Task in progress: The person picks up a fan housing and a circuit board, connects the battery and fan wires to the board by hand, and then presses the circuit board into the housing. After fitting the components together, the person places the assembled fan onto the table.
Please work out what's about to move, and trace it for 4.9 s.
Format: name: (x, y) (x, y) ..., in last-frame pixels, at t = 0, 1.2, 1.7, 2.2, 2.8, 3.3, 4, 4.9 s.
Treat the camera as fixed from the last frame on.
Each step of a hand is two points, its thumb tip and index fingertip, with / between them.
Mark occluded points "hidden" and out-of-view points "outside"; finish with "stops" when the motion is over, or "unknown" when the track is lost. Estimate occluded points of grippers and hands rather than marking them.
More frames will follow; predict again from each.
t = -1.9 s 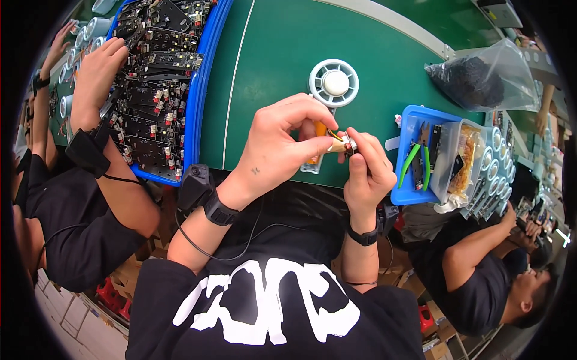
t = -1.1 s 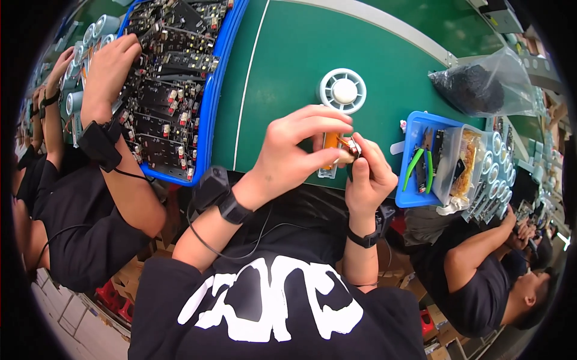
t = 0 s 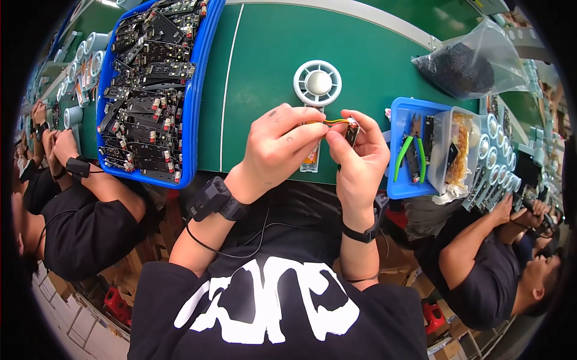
narrow black circuit board: (352, 133) (341, 131) (338, 138) (338, 137) (341, 126) (333, 128) (336, 137) hidden
left hand: (316, 128)/(322, 123) (324, 128)/(326, 124) (320, 132)/(330, 124) (322, 134)/(331, 124) (315, 128)/(316, 116) (308, 117)/(308, 109) (302, 128)/(310, 111) (303, 126)/(313, 110)
right hand: (329, 133)/(343, 109) (335, 143)/(343, 121) (333, 146)/(337, 125) (337, 144)/(336, 124) (339, 136)/(337, 117) (329, 137)/(333, 115) (328, 133)/(330, 115) unknown

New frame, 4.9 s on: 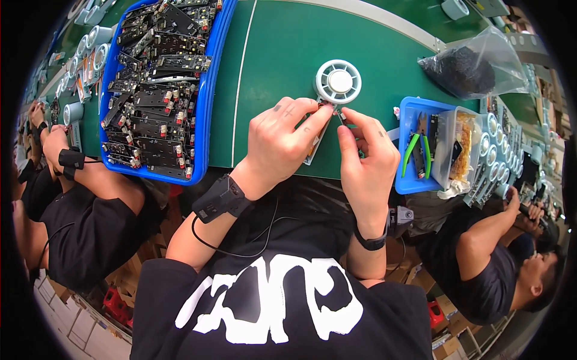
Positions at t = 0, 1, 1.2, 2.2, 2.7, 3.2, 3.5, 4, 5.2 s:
narrow black circuit board: hidden (350, 131) (349, 131) (353, 130) (352, 126) (346, 122) (346, 124) (348, 135) (334, 108)
left hand: (317, 123)/(328, 107) (326, 106)/(308, 85) (327, 97)/(300, 70) (305, 116)/(333, 100) (304, 118)/(331, 102) (302, 122)/(330, 105) (300, 123)/(321, 97) (303, 121)/(334, 101) (306, 136)/(307, 121)

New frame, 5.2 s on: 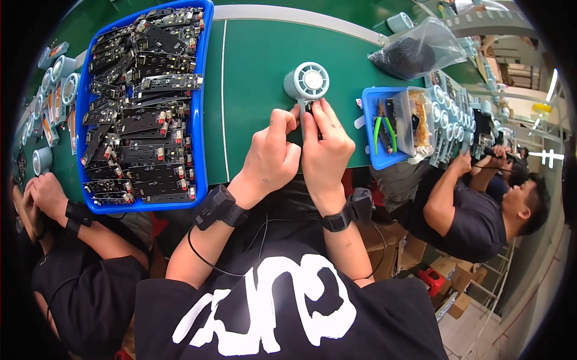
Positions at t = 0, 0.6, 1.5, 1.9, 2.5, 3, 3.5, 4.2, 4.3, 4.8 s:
light blue handheld fan housing: (307, 101) (299, 95) outside outside stops
light blue handheld fan housing: hidden (67, 39) (67, 39) (67, 39) (67, 39) (67, 39) (67, 39) outside outside (290, 95)
left hand: (288, 140)/(288, 125) (285, 128)/(286, 115) (278, 128)/(296, 114) (318, 190)/(361, 224) (342, 226)/(319, 240) (307, 216)/(319, 206) (303, 130)/(298, 129) (307, 129)/(306, 125) (304, 130)/(304, 127) (297, 149)/(295, 149)
right hand: (307, 116)/(314, 101) (303, 97)/(314, 106) (332, 0)/outside (397, 250)/(361, 223) (351, 237)/(357, 231) (317, 189)/(338, 190) outside outside (306, 30)/(331, 42) (309, 109)/(313, 120)

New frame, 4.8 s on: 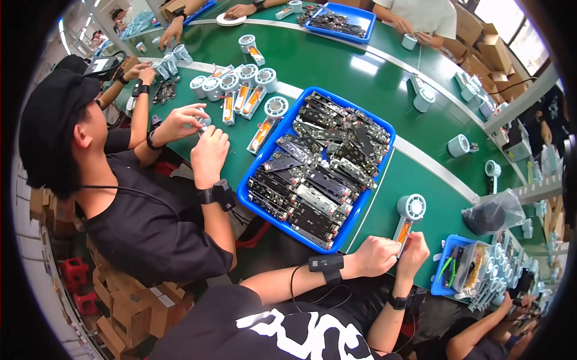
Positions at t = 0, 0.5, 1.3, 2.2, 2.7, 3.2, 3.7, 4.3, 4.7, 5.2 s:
light blue handheld fan housing: (408, 219) (403, 219) (403, 219) (403, 224) (433, 214) stops
light blue handheld fan housing: (251, 48) (251, 48) (266, 49) (421, 187) (404, 199) (405, 197) (396, 218) (403, 225) stops
narrow black circuit board: hidden hidden hidden hidden hidden hidden (328, 186) (369, 246) (377, 233) (378, 231)
left hand: (391, 255)/(390, 254) (372, 279)/(368, 277) (280, 69)/(274, 62) (400, 236)/(409, 221) (387, 242)/(400, 227) (317, 180)/(328, 167) (327, 191)/(324, 189) (372, 246)/(375, 241) (379, 232)/(382, 221) (377, 234)/(380, 220)
right hand: (410, 232)/(408, 241) (412, 226)/(405, 234) (399, 229)/(400, 234) (386, 245)/(405, 224) (423, 234)/(432, 226) (392, 223)/(410, 212) (374, 245)/(396, 232) (388, 238)/(391, 231) (389, 229)/(391, 225) (385, 229)/(389, 226)

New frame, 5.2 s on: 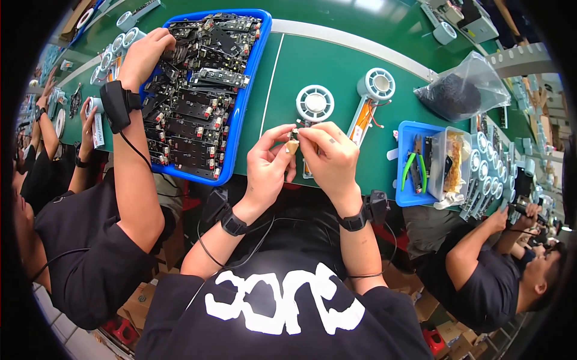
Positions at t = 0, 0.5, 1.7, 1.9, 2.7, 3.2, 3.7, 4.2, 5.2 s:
left hand: (293, 144)/(294, 126) (282, 148)/(288, 138) (282, 140)/(289, 136) (282, 139)/(289, 135) (293, 144)/(301, 135) (298, 144)/(304, 135) (298, 143)/(302, 133) (298, 147)/(306, 137) (295, 146)/(301, 137)
right hand: (301, 134)/(303, 130) (301, 152)/(300, 145) (302, 153)/(304, 146) (304, 153)/(305, 146) (322, 148)/(322, 144) (317, 147)/(320, 145) (311, 143)/(312, 139) (317, 147)/(315, 140) (327, 155)/(330, 142)

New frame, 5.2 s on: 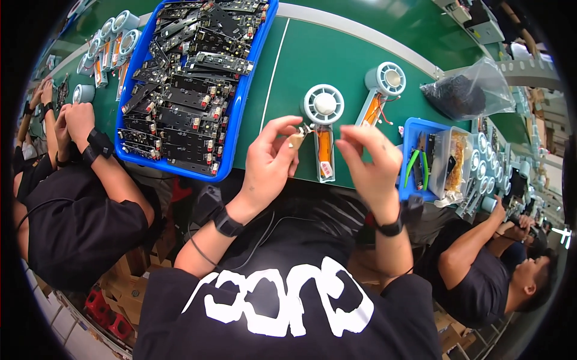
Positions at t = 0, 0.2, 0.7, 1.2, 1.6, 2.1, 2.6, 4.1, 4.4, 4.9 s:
narrow black circuit board: (301, 135) (317, 166) (315, 171) (311, 178) (311, 175) (343, 150) (350, 132) (351, 141) (349, 144) (346, 148)
left hand: (298, 138)/(304, 127) (306, 159)/(312, 144) (307, 155)/(311, 150) (307, 155)/(312, 156) (305, 144)/(311, 147) (311, 147)/(316, 136) (305, 153)/(319, 150) (324, 136)/(331, 132) (330, 137)/(330, 137) (330, 142)/(331, 142)
right hand: (333, 148)/(337, 134) (316, 176)/(330, 148) (322, 166)/(328, 138) (321, 127)/(317, 117) (341, 152)/(339, 143) (336, 159)/(348, 127) (347, 147)/(350, 118) (350, 151)/(350, 129) (344, 154)/(348, 134) (344, 157)/(345, 139)

